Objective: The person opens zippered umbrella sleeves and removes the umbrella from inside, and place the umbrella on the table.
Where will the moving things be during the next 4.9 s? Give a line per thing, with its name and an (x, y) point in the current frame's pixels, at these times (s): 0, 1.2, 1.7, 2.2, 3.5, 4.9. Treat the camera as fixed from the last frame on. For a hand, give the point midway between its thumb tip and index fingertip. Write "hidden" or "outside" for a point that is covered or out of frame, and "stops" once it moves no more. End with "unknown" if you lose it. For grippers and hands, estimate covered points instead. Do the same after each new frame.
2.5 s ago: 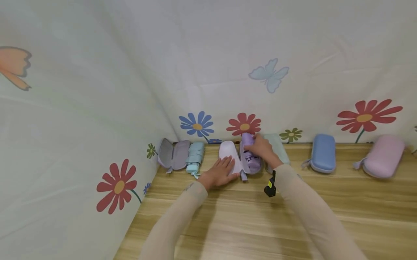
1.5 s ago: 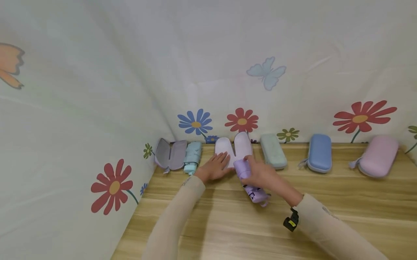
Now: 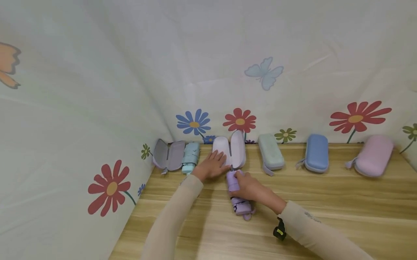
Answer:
purple folded umbrella: (238, 194) (231, 189) (230, 184) stops
mint green zippered case: (271, 152) (271, 152) (271, 152) (271, 152) (271, 151) (273, 163)
left hand: (223, 159) (220, 157) (235, 148) (266, 152) (272, 146) (272, 151)
right hand: (228, 183) (225, 175) (257, 164) (298, 154) (309, 151) (285, 163)

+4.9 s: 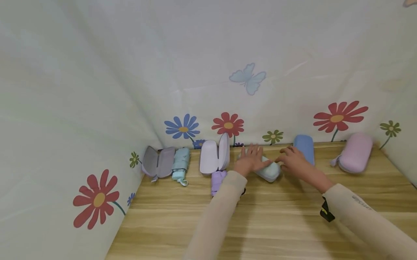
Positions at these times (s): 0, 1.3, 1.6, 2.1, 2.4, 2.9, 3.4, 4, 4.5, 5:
left hand: (261, 152) (259, 158) (258, 156) (249, 151) (247, 151) (248, 152) (252, 153) (260, 158) (256, 156) (260, 155)
right hand: (274, 164) (273, 158) (275, 162) (270, 165) (269, 163) (269, 159) (272, 161) (275, 158) (280, 170) (279, 179)

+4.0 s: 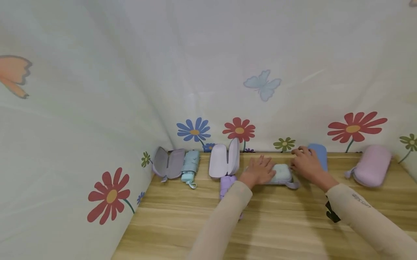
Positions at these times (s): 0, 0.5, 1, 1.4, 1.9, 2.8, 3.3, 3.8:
left hand: (270, 165) (266, 162) (271, 162) (271, 160) (273, 160) (277, 162) (279, 166) (281, 174)
right hand: (286, 166) (291, 178) (290, 188) (290, 182) (286, 176) (283, 169) (284, 164) (288, 163)

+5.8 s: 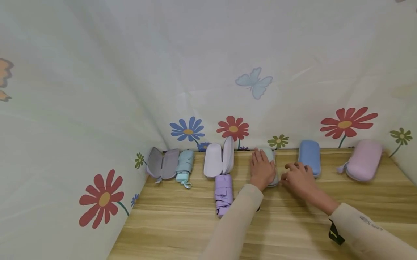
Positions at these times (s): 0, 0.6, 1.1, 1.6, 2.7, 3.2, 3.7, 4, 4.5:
mint green zippered case: (267, 168) (267, 167) (267, 168) (267, 168) (255, 163) (257, 162) (262, 163) stops
left hand: (262, 154) (263, 154) (264, 155) (262, 154) (253, 151) (255, 152) (261, 158) (263, 160) (265, 154)
right hand: (275, 180) (274, 168) (275, 163) (273, 161) (272, 162) (275, 163) (277, 160) (283, 157) (282, 155)

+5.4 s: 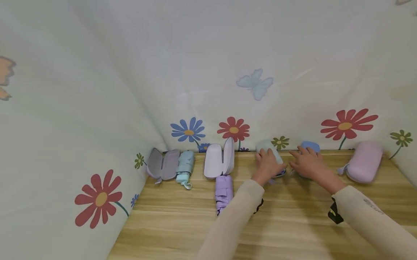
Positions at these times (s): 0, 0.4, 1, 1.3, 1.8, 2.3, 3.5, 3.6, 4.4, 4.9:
left hand: (270, 155) (271, 152) (262, 149) (274, 153) (281, 162) (257, 150) (255, 166) stops
right hand: (283, 155) (285, 156) (285, 156) (287, 156) (292, 156) (290, 156) (277, 155) (275, 154) (272, 151) (269, 153)

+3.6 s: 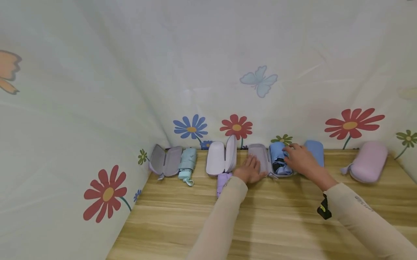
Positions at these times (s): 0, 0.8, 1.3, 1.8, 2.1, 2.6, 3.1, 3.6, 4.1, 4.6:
blue folded umbrella: (280, 158) (280, 158) (279, 157) (278, 157) (278, 157) (280, 154) (282, 178) (275, 195) (272, 194) (272, 191)
left hand: (258, 165) (259, 164) (259, 164) (259, 164) (259, 164) (259, 164) (259, 164) (257, 164) (255, 164) (267, 152)
right hand: (278, 153) (274, 150) (271, 152) (272, 150) (272, 149) (273, 146) (269, 165) (264, 185) (261, 184) (299, 174)

